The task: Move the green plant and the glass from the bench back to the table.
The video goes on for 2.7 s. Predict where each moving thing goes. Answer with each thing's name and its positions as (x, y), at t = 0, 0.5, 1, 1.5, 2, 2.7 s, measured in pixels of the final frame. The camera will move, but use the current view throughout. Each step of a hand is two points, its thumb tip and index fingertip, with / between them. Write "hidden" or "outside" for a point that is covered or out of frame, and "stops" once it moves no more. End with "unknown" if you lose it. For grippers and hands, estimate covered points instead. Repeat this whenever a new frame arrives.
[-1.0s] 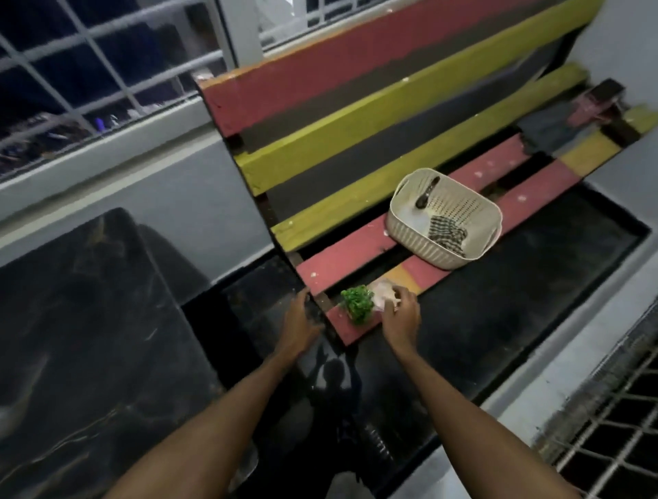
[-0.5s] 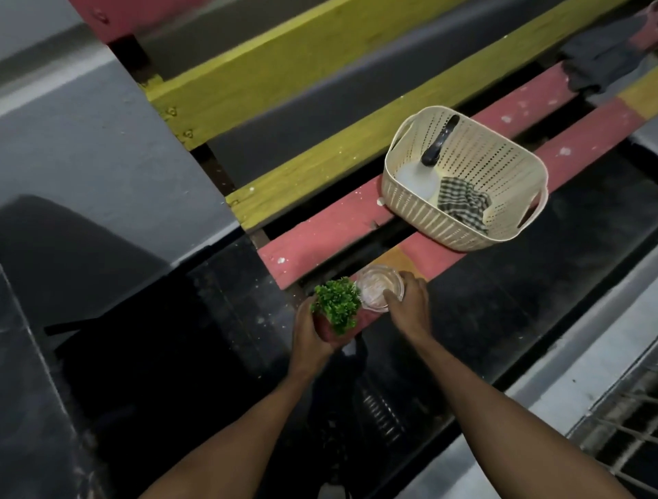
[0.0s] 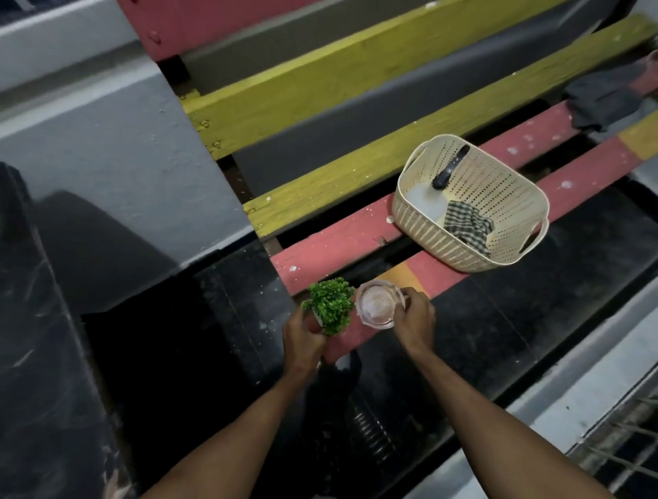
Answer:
small green potted plant: (329, 306) outside outside outside outside outside
clear glass ashtray: (379, 305) (188, 358) outside outside outside outside
left hand: (334, 328)/(322, 301) (24, 404)/(21, 355) outside outside outside outside
right hand: (401, 305)/(398, 294) (224, 365)/(224, 338) outside outside outside outside

